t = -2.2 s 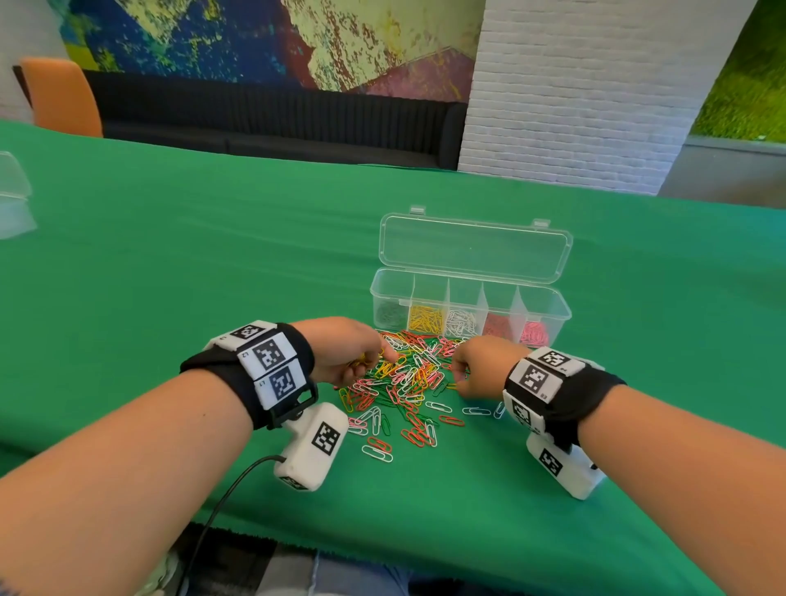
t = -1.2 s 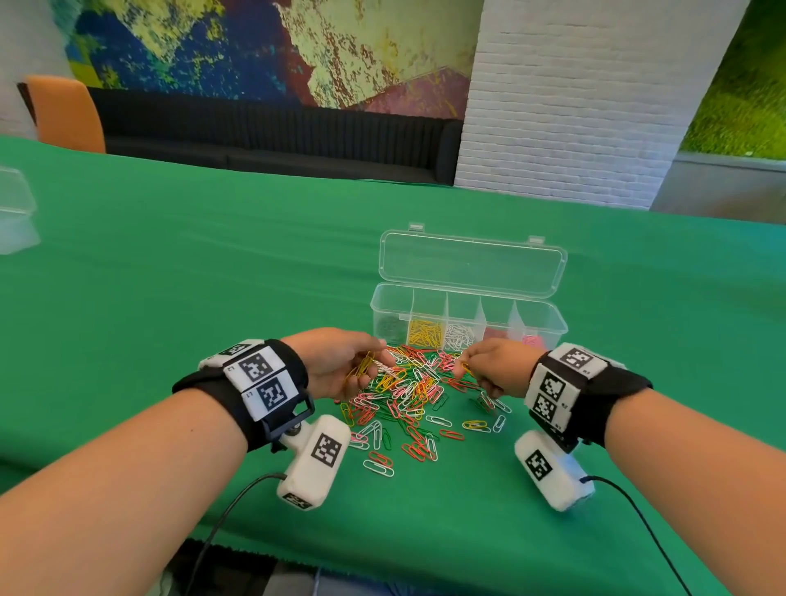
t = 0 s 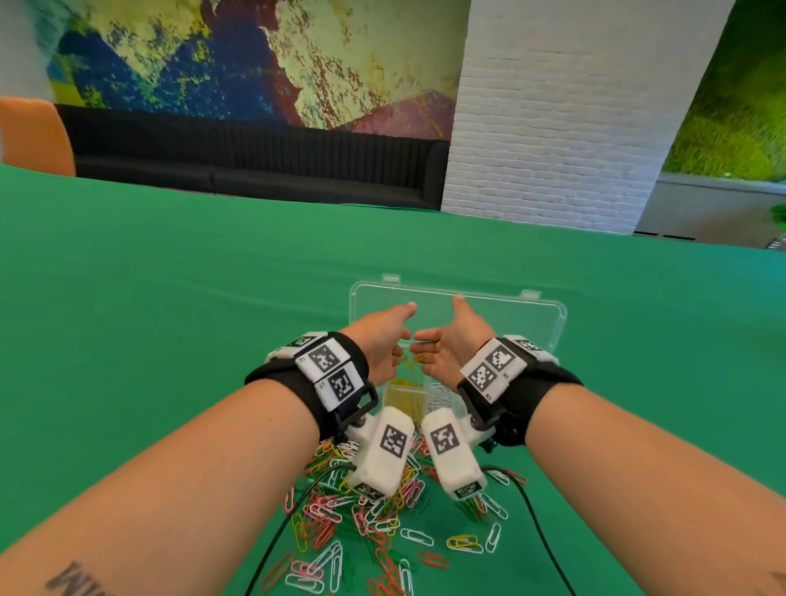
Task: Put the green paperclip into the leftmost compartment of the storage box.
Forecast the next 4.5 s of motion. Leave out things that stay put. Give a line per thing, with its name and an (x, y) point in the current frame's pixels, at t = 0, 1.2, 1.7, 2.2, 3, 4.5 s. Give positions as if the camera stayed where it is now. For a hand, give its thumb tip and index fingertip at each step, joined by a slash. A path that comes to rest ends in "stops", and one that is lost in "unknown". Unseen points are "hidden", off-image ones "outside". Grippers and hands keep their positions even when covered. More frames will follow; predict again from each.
left hand: (414, 307)/(419, 340) outside (356, 585)/(356, 579) (404, 490)/(420, 513) (426, 503)/(417, 513) (431, 543)/(433, 547)
right hand: (452, 297)/(416, 336) (502, 546)/(491, 538) (505, 527)/(508, 538) (517, 469)/(512, 486) (502, 491)/(497, 494) (516, 476)/(500, 483)

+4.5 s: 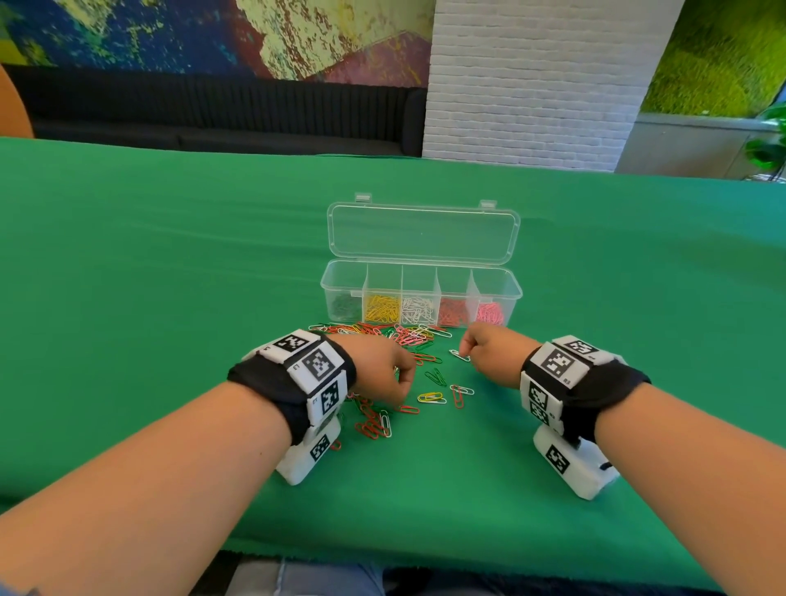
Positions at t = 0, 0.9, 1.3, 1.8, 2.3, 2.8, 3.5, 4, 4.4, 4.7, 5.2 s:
left hand: (402, 392)/(404, 394) (386, 427)/(391, 425) (387, 426)/(382, 423) (387, 430)/(385, 416) (369, 426)/(370, 423) (343, 362)/(347, 364) (335, 392)/(312, 396) (335, 419)/(325, 407) (337, 409)/(323, 410) (346, 401)/(329, 405) (330, 354)/(332, 344)
right hand: (472, 347)/(461, 356) (460, 370)/(473, 375) (461, 355)/(472, 364) (471, 344)/(474, 352) (466, 348)/(462, 360) (477, 332)/(474, 350) (450, 355)/(464, 351) (455, 353)/(467, 357) (447, 308)/(442, 317) (455, 333)/(451, 340) (461, 345)/(441, 340)

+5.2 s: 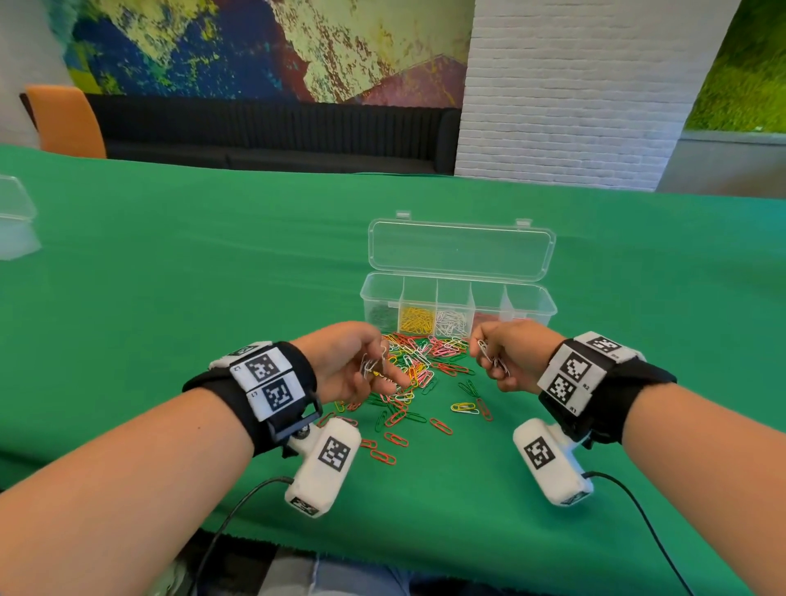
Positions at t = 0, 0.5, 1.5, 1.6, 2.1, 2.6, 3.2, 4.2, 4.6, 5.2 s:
bunch of white paperclips: (372, 366) (362, 361) hidden hidden hidden (350, 383) (377, 345) hidden hidden hidden
bunch of white paperclips: (489, 354) (496, 369) (472, 380) (471, 378) (469, 382) (467, 387) (492, 355) hidden hidden hidden
left hand: (372, 361)/(375, 351) (377, 355)/(374, 349) (347, 438)/(348, 426) (350, 428)/(350, 424) (353, 378)/(350, 386) (357, 370)/(361, 368) (395, 329)/(400, 338) (463, 244)/(457, 277) (449, 309)/(455, 308) (385, 469)/(384, 422)
right hand: (496, 358)/(476, 352) (473, 354)/(482, 366) (454, 398)/(462, 400) (452, 392)/(461, 394) (448, 415)/(449, 402) (457, 397)/(466, 402) (466, 343)/(470, 352) (497, 214)/(458, 270) (481, 282)/(484, 294) (477, 414)/(480, 400)

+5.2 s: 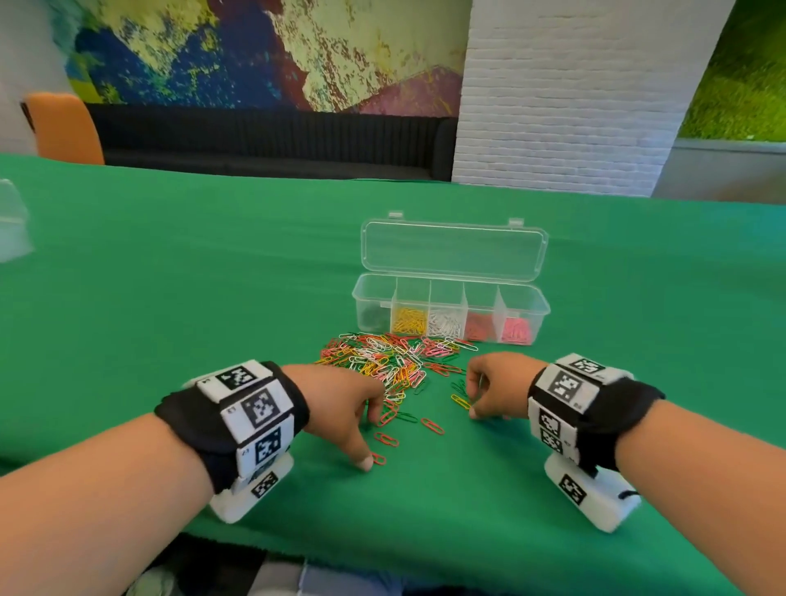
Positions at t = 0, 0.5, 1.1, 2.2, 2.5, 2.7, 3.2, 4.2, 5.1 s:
left hand: (374, 468)/(374, 421) (376, 455)/(383, 446) (374, 393)/(371, 386) (402, 439)/(400, 431) (400, 446)/(396, 439) (397, 445)/(391, 440) (394, 439)/(394, 436) (375, 340)/(377, 380) (397, 410)/(390, 402)
right hand: (469, 412)/(472, 398) (477, 404)/(475, 401) (468, 387)/(479, 388) (430, 427)/(425, 417) (432, 433)/(434, 429) (431, 431)/(441, 428) (428, 416)/(442, 414) (444, 387)/(439, 396) (431, 369)/(436, 365)

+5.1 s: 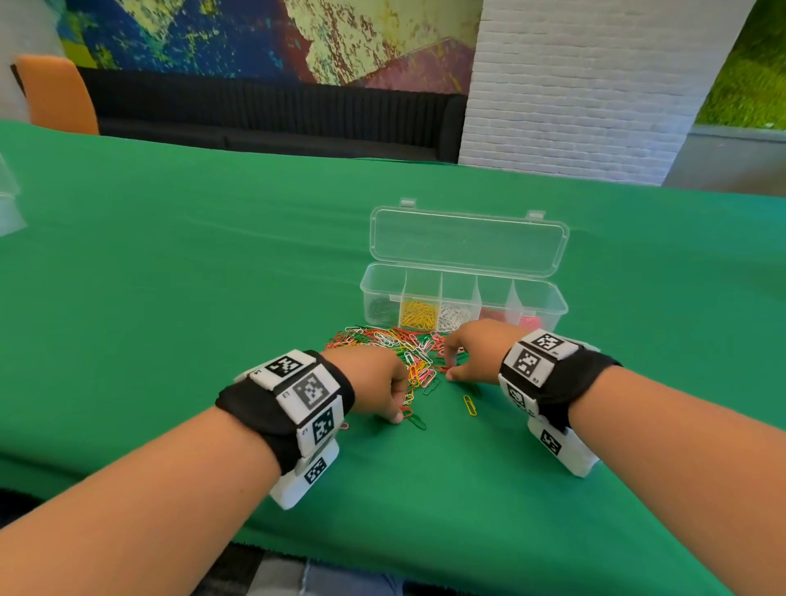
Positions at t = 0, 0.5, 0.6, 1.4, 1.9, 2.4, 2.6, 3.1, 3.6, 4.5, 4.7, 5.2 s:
bunch of red paperclips: hidden hidden hidden (389, 369) (381, 354) hidden hidden hidden hidden (458, 296) (482, 284) hidden
bunch of red paperclips: hidden hidden hidden (519, 344) hidden hidden hidden hidden hidden (526, 289) (528, 276) hidden
left hand: (406, 413)/(399, 404) (411, 423)/(401, 410) (410, 416)/(404, 409) (394, 357)/(400, 355) (384, 349)/(414, 350) (362, 391)/(351, 386) (351, 391)/(344, 385) (364, 406)/(342, 396) (360, 391)/(347, 393) (464, 274)/(475, 289) (490, 248)/(493, 275) (510, 238)/(507, 272)
right hand: (442, 370)/(447, 365) (447, 342)/(457, 354) (456, 325)/(466, 346) (542, 348)/(524, 352) (524, 325)/(525, 355) (522, 377)/(528, 371) (517, 376)/(534, 378) (503, 339)/(507, 369) (471, 350)/(492, 373) (516, 263)/(511, 278) (543, 225)/(515, 262) (538, 219)/(503, 266)

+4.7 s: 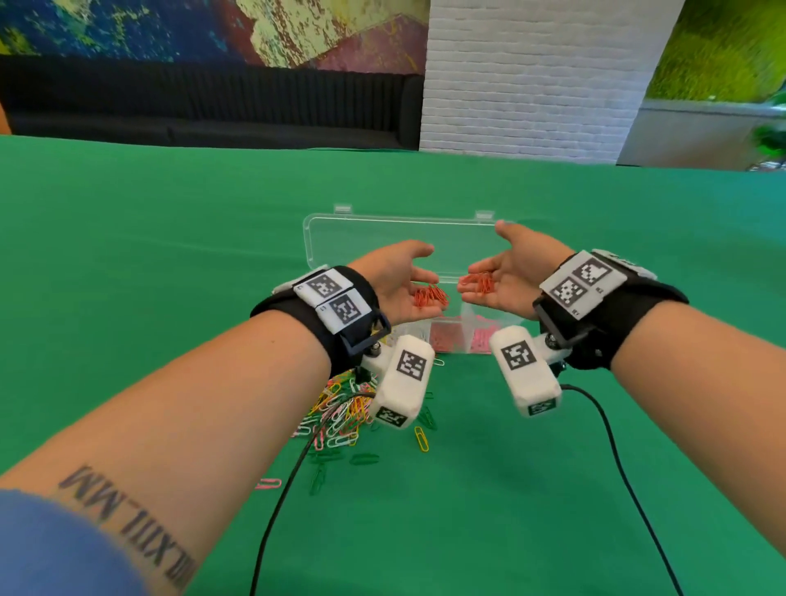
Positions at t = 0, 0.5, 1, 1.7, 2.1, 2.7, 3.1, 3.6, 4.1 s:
left hand: (434, 256)/(441, 286) (457, 242)/(457, 278) (370, 356)/(365, 356) (285, 402)/(301, 361) (318, 439)/(321, 429) (333, 463)/(340, 441) (326, 458)/(345, 437) (318, 449)/(325, 450) (304, 394)/(314, 388)
right hand: (490, 227)/(465, 267) (486, 219)/(454, 271) (440, 345)/(439, 355) (424, 389)/(405, 361) (417, 392)/(404, 386) (403, 398)/(403, 390) (406, 395)/(397, 373) (408, 391)/(403, 391) (420, 356)/(396, 356)

